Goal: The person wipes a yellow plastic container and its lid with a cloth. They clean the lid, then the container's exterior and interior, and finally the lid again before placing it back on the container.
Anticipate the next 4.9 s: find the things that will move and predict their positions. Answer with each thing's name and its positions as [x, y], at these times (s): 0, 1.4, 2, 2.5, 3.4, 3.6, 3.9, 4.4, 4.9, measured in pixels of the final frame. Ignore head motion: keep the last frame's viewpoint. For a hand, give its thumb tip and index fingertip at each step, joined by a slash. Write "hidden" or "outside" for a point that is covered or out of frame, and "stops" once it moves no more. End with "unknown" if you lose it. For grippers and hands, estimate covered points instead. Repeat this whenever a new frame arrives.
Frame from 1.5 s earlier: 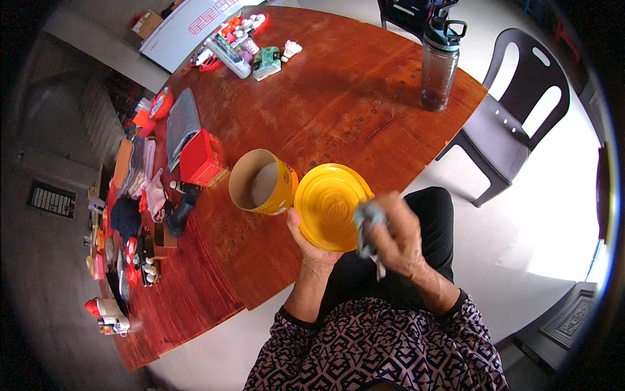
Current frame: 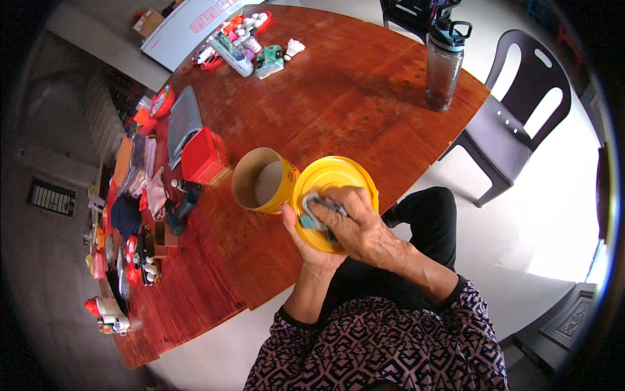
round yellow plastic lid: [334, 203] [335, 210] [345, 212] [342, 215] [335, 216] [334, 213] [327, 205] [330, 209] [338, 206]
blue-grey cleaning cloth: [319, 212] [337, 246] [324, 229] [332, 196] [332, 185] [353, 192] [342, 249] [335, 242] [320, 236]
right hand: [332, 230]/[315, 204] [352, 246]/[336, 226] [335, 245]/[316, 228] [332, 220]/[321, 190] [348, 209]/[337, 177] [368, 211]/[362, 181] [360, 254]/[351, 238] [355, 260]/[333, 239] [332, 255]/[311, 235]

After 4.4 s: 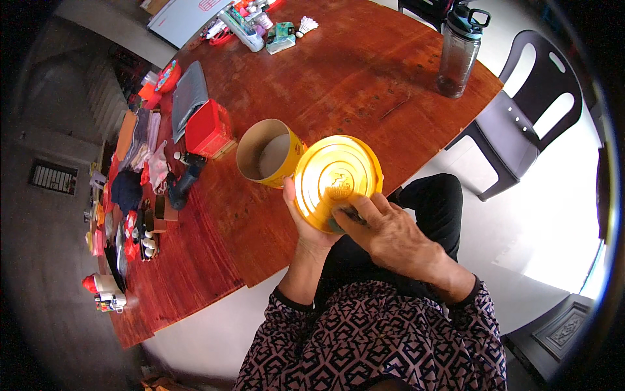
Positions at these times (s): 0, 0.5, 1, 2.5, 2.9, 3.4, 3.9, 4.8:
round yellow plastic lid: [338, 184] [346, 182] [358, 187] [270, 144] [270, 146] [271, 147] [267, 151] [252, 108]
blue-grey cleaning cloth: [342, 218] [327, 210] [371, 193] [364, 221] [362, 223] [358, 227] [362, 216] [298, 140]
yellow cylindrical container: [270, 153] [270, 153] [270, 153] [270, 153] [270, 153] [270, 153] [270, 153] [256, 121]
left hand: [273, 183]/[324, 155] [282, 183]/[334, 164] [303, 178]/[355, 158] [295, 164]/[266, 120] [291, 166]/[261, 123] [298, 167]/[268, 123] [249, 149]/[220, 141] [251, 126]/[248, 132]
right hand: [361, 238]/[340, 214] [338, 231]/[318, 208] [386, 206]/[372, 184] [372, 219]/[358, 203] [369, 220]/[355, 205] [367, 225]/[352, 211] [368, 217]/[352, 195] [294, 134]/[287, 107]

